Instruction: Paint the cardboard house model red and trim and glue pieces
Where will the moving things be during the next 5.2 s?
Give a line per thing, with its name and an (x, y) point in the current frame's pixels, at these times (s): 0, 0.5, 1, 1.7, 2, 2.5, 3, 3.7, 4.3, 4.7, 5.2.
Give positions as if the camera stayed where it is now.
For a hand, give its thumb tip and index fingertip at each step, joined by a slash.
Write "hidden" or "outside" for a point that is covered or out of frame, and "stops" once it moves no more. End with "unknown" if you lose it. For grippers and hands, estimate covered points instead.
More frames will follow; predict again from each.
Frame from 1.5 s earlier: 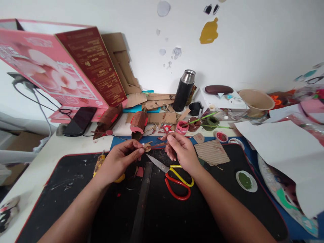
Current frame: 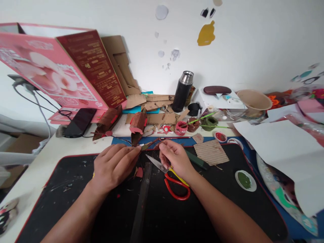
thin red-brown cardboard strip piece: (146, 146) (154, 152) (153, 152) (154, 151) (154, 151) (154, 151) (154, 150) (155, 151) (148, 146) (149, 150) (150, 152)
left hand: (135, 152)/(142, 150) (141, 163)/(151, 157) (149, 152)/(147, 144) (153, 154)/(150, 156) (153, 154)/(150, 156) (154, 154)/(151, 156) (152, 153)/(149, 157) (154, 155)/(150, 156) (146, 151)/(143, 153) (144, 154)/(144, 157) (143, 155)/(144, 160)
right hand: (159, 143)/(159, 152) (158, 143)/(160, 151) (159, 143)/(159, 151) (156, 146)/(156, 151) (156, 146)/(156, 151) (157, 146)/(157, 151) (156, 147)/(155, 151) (158, 144)/(157, 149) (162, 134)/(162, 139) (161, 116)/(164, 115) (161, 117)/(166, 114)

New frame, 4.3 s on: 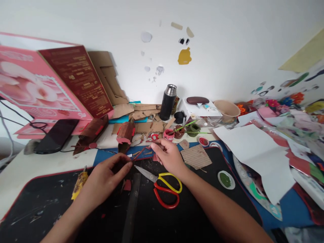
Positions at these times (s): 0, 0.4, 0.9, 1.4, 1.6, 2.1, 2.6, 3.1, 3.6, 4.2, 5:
thin red-brown cardboard strip piece: (136, 156) (137, 160) (138, 162) (140, 163) (141, 163) (142, 163) (144, 163) (144, 164) (144, 165) (144, 164) (142, 158)
left hand: (135, 162)/(131, 164) (132, 164)/(132, 168) (131, 166)/(132, 171) (133, 167)/(134, 172) (133, 167)/(134, 172) (135, 168)/(135, 172) (136, 168)/(137, 173) (136, 168)/(138, 173) (137, 168)/(138, 173) (136, 168)/(138, 172) (135, 163)/(134, 167)
right hand: (150, 143)/(150, 148) (148, 125)/(151, 124) (149, 126)/(154, 123) (151, 126)/(155, 124) (150, 127)/(155, 124) (150, 128)/(153, 124) (148, 132)/(151, 128) (146, 133)/(149, 127) (143, 133)/(146, 129) (146, 122)/(150, 128) (160, 134)/(161, 149)

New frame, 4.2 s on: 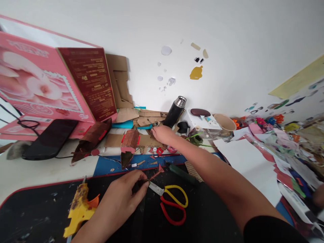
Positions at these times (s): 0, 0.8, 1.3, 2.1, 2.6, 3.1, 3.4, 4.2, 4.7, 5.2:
thin red-brown cardboard strip piece: (153, 177) (149, 169) (148, 164) (162, 165) (162, 163) (160, 167) (160, 166) (164, 170) stops
left hand: (146, 181)/(147, 185) (142, 174)/(139, 178) (145, 164)/(140, 166) (159, 166)/(159, 163) (158, 166)/(157, 165) (161, 169)/(157, 168) (161, 169)/(157, 170) (168, 173)/(164, 175) (167, 171)/(164, 170) (166, 172)/(161, 170)
right hand: (152, 129)/(153, 135) (173, 146)/(170, 160) (177, 153)/(173, 165) (169, 160)/(168, 172) (169, 160)/(164, 163) (164, 164)/(160, 164) (165, 165)/(160, 164) (165, 172)/(162, 171) (160, 179)/(162, 176) (162, 174)/(160, 177)

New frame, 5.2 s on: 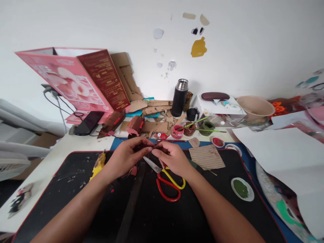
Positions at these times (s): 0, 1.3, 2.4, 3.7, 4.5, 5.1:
thin red-brown cardboard strip piece: (153, 146) (84, 146) (112, 144) (122, 139) stops
yellow hot glue gun: (98, 167) (95, 170) (143, 140) stops
left hand: (154, 148)/(153, 147) (78, 143)/(81, 144) (108, 129)/(107, 130) (121, 137)/(119, 140) (122, 136)/(118, 141) (118, 135)/(117, 140)
right hand: (150, 150)/(152, 154) (99, 183)/(110, 168) (145, 144)/(148, 161) (143, 147)/(148, 161) stops

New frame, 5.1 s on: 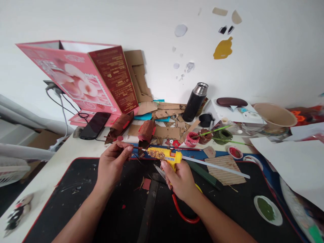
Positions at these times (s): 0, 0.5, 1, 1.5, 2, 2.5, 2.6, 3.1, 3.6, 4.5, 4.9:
left hand: (133, 145)/(130, 149) (138, 147)/(133, 147) (139, 149)/(134, 149) (138, 150)/(136, 149) (138, 149)/(135, 148) (138, 151)/(137, 149) (138, 151)/(137, 149) (136, 150)/(135, 149) (136, 151)/(135, 149) (138, 149)/(132, 149) (137, 148)/(131, 148)

